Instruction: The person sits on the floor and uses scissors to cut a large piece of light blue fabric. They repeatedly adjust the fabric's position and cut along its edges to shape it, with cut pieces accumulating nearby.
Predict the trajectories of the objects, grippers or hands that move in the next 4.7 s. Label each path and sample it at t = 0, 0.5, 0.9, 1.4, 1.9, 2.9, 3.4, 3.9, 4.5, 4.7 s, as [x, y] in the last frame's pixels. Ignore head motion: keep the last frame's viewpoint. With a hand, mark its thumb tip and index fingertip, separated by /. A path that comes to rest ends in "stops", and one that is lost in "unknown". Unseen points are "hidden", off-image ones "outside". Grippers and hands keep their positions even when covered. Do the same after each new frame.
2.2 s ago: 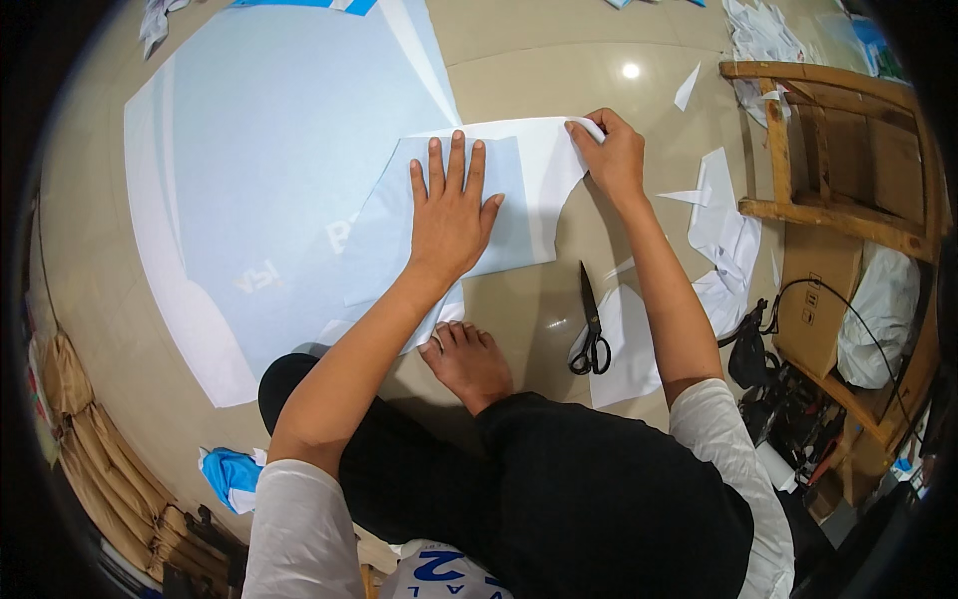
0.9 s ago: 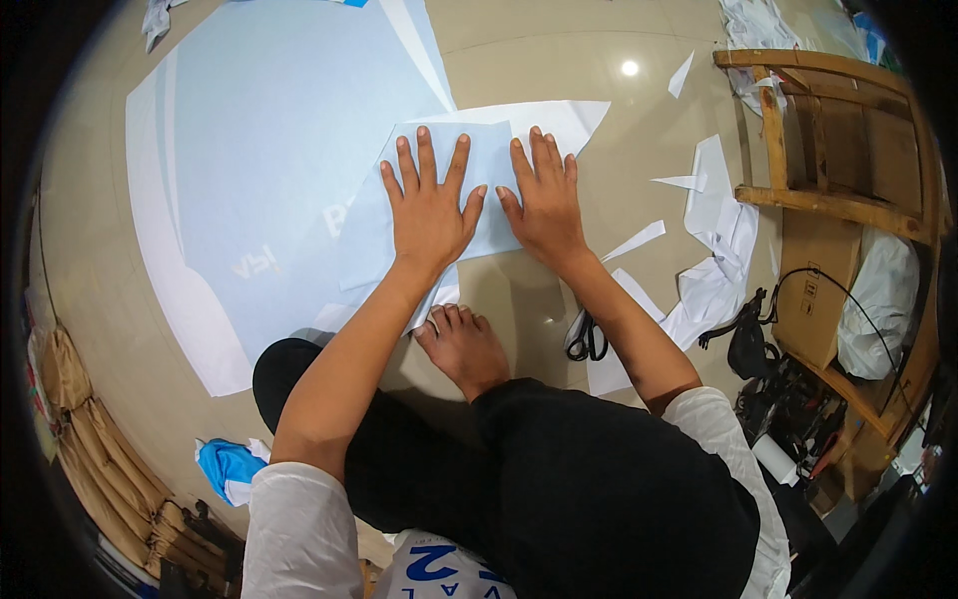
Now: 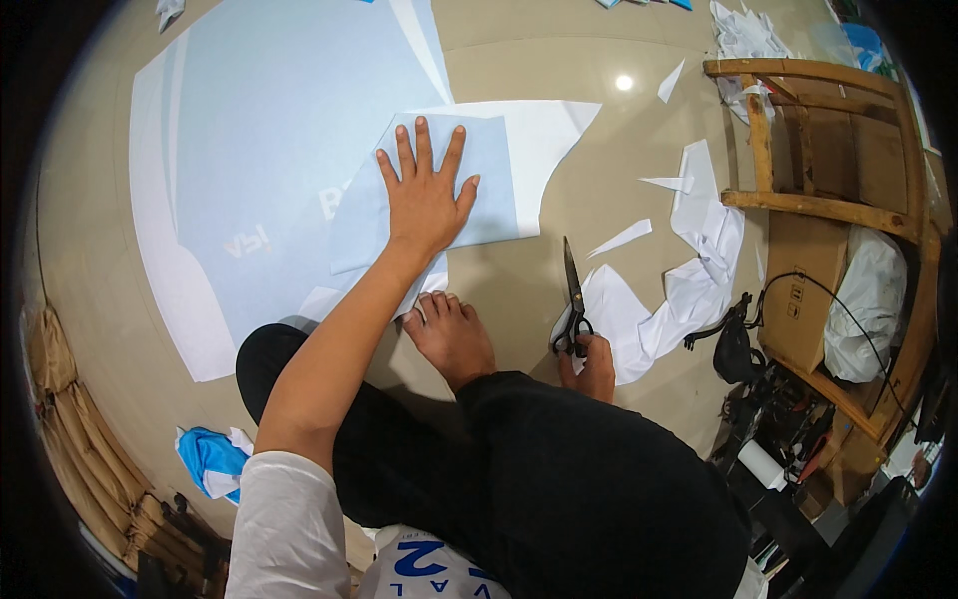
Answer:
black scissors: [575, 307] [578, 303] [553, 316] [527, 299] [526, 294] [524, 292] [523, 295] [523, 281] stops
left hand: [472, 178]/[458, 130] [501, 187]/[484, 136] [499, 185]/[483, 136] unknown
right hand: [565, 354]/[582, 339] [573, 351]/[579, 343] [547, 343]/[552, 357] [522, 321]/[526, 338] [520, 315]/[525, 333] [518, 316]/[523, 331] [519, 319]/[524, 336] [520, 307]/[526, 326] stops

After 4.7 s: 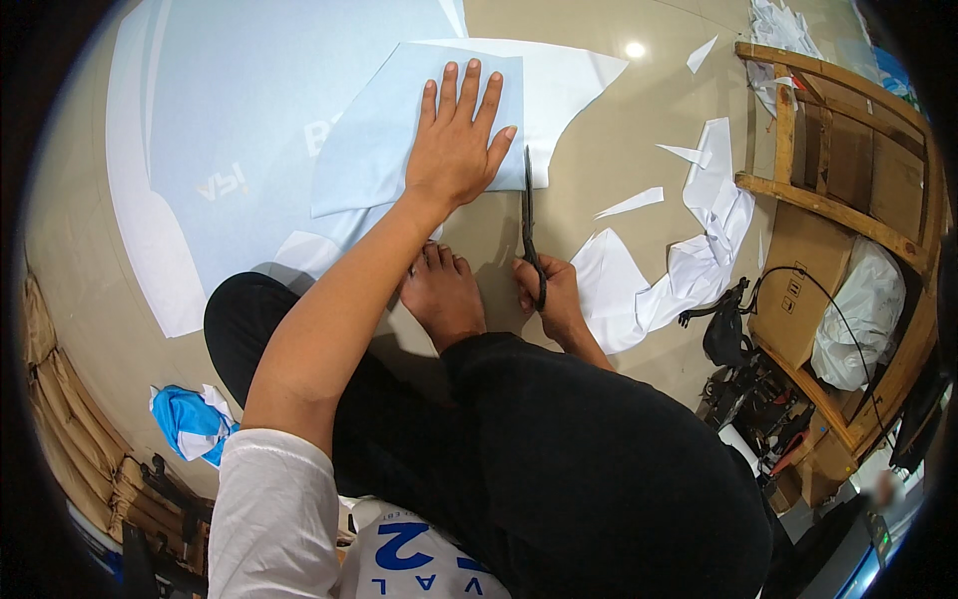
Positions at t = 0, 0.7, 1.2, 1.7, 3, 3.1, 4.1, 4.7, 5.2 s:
black scissors: [528, 234] [528, 214] [530, 204] [528, 199] [529, 163] [529, 164] [529, 150] [529, 137] [530, 126]
right hand: [513, 259]/[520, 281] [513, 241]/[521, 264] [514, 230]/[521, 251] [511, 225]/[520, 246] [516, 191]/[519, 213] [516, 191]/[519, 213] [515, 178]/[519, 199] [515, 162]/[521, 184] [517, 151]/[522, 174]

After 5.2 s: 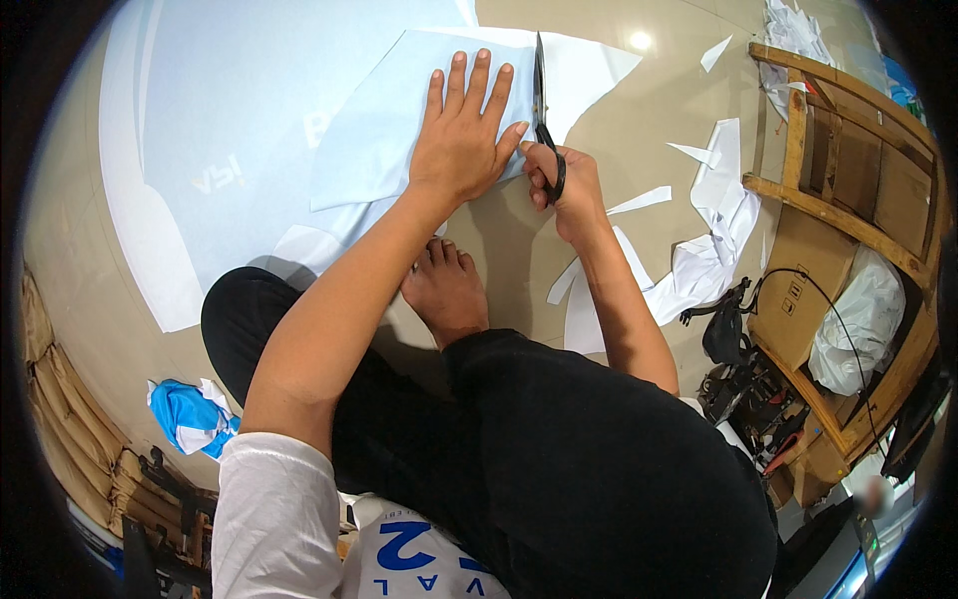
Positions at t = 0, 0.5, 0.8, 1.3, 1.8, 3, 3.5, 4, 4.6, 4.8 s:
black scissors: [540, 120] [538, 115] [541, 109] [607, 143] [650, 233] [560, 286] [559, 284] [554, 269] [554, 261] [554, 261]
small light blue fabric piece: [434, 118] [434, 119] [434, 118] [436, 119] [514, 140] [527, 108] [527, 115] stops
triangular white fabric offcut: [576, 72] [576, 72] [576, 72] [643, 112] [679, 215] stops
left hand: [521, 122]/[509, 67] [521, 123]/[509, 67] [520, 122]/[510, 67] [519, 127]/[512, 71] [508, 203]/[568, 191] [565, 143]/[599, 112] [550, 138]/[566, 88] [549, 139]/[557, 83] unknown
right hand: [526, 145]/[530, 168] [524, 141]/[530, 162] [526, 133]/[534, 156] [588, 159]/[594, 184] [634, 238]/[631, 263] [545, 313]/[552, 330] [545, 308]/[548, 323] [539, 290]/[538, 305] [537, 282]/[537, 299] [537, 281]/[535, 297]

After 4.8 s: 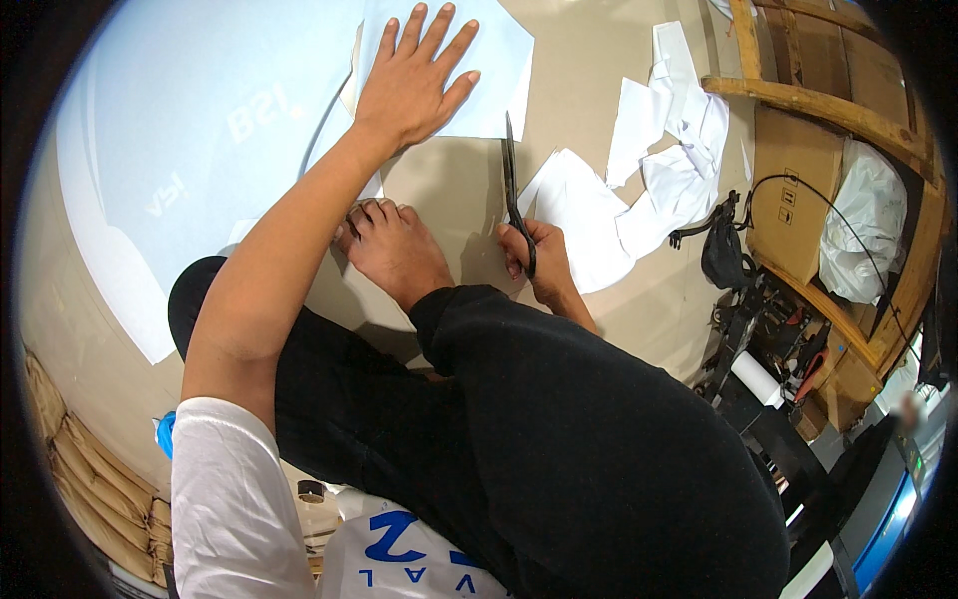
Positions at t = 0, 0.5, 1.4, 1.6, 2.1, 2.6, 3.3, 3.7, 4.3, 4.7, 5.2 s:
black scissors: [512, 202] [510, 203] [507, 203] [508, 197] [507, 197] [505, 201] [502, 199] [503, 190] [504, 185] [507, 173] [508, 168]
right hand: [498, 227]/[501, 245] [499, 228]/[503, 247] [495, 229]/[500, 249] [493, 225]/[498, 245] [492, 224]/[497, 243] [490, 228]/[491, 246] [484, 228]/[486, 245] [486, 217]/[486, 236] [486, 212]/[485, 230] [488, 200]/[488, 220] [486, 196]/[488, 214]

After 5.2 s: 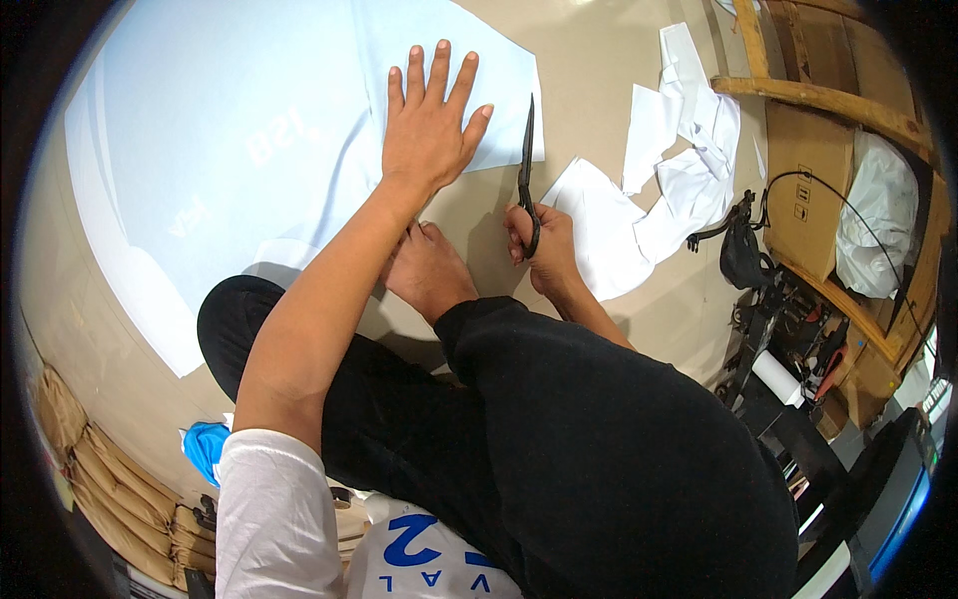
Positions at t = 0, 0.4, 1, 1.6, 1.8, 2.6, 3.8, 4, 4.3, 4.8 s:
black scissors: [525, 180] [524, 170] [525, 162] [525, 150] [528, 140] [527, 139] [641, 209] [633, 210] [631, 208] [651, 261]
small light blue fabric piece: [449, 84] hidden hidden hidden hidden hidden [516, 71] [517, 98] [556, 138] [561, 164]
right hand: [505, 208]/[508, 226] [508, 198]/[510, 215] [507, 188]/[509, 207] [509, 174]/[515, 195] [513, 167]/[514, 185] [515, 165]/[516, 180] [613, 230]/[636, 243] [609, 240]/[631, 246] [606, 243]/[623, 244] [561, 161]/[550, 141]

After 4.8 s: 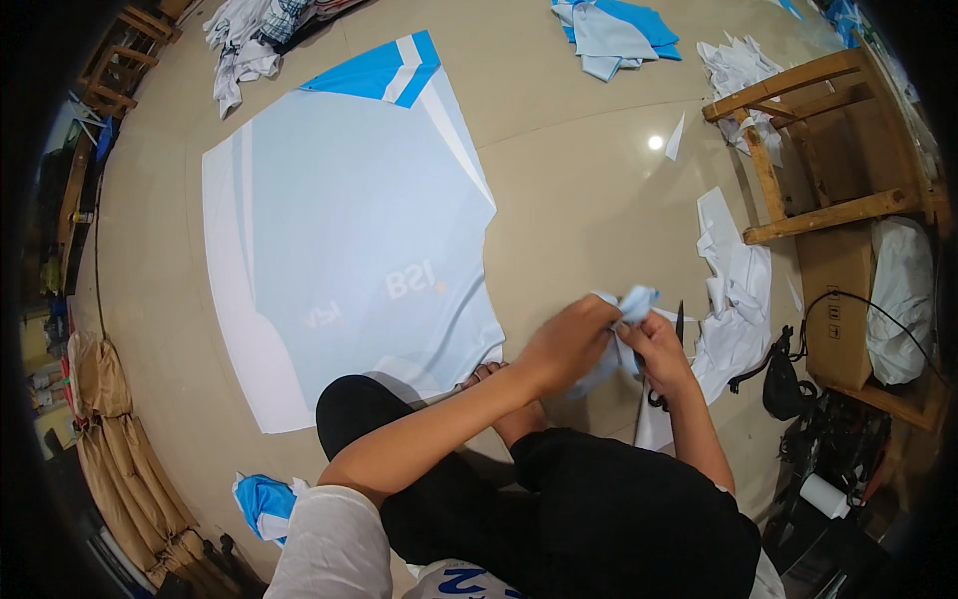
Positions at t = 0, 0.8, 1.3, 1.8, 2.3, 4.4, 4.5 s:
small light blue fabric piece: [620, 329] [660, 42] stops
large light blue printed fabric panel: [347, 231] [347, 235] [349, 243] [354, 240] [387, 232] [405, 231] [406, 230]
left hand: [608, 337]/[617, 316] [499, 333]/[474, 327] [497, 338]/[486, 337] [341, 334]/[320, 314] [412, 328]/[390, 289] [462, 371]/[437, 315] [455, 363]/[429, 307]
right hand: [619, 327]/[613, 311] [503, 205]/[514, 185] [478, 273]/[505, 270] [481, 282]/[502, 284] [549, 232]/[564, 230] [516, 280]/[521, 234] [516, 283]/[522, 235]

